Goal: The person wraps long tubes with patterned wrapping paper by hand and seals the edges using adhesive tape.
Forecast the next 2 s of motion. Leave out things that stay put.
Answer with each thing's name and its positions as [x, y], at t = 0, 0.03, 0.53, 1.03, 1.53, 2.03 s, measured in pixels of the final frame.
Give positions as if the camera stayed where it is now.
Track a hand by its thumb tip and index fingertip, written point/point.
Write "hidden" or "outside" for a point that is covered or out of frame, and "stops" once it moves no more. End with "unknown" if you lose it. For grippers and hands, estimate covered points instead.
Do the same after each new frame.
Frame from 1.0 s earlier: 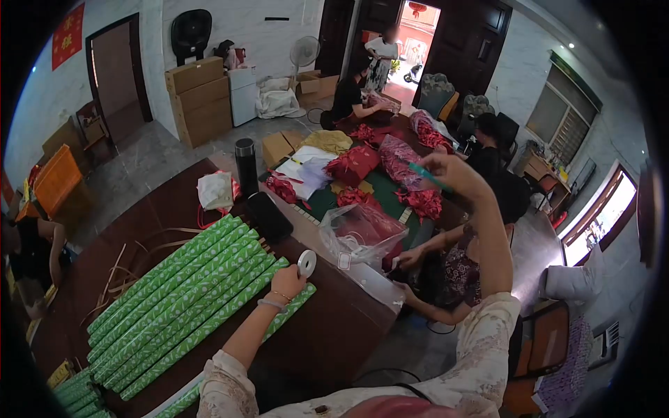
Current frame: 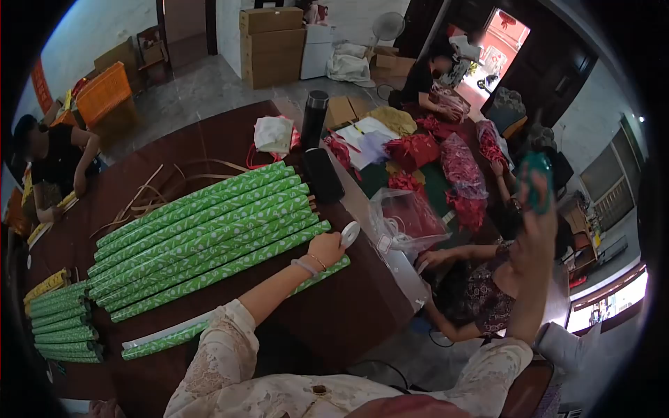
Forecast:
teal-handled scissors: [536, 178] [517, 193] [390, 277] [402, 237] [391, 261] [372, 260]
right hand: [539, 175]/[531, 166] [521, 189]/[512, 182] [387, 289]/[396, 283] [408, 242]/[413, 229] [399, 267]/[407, 255] [379, 265]/[387, 255]

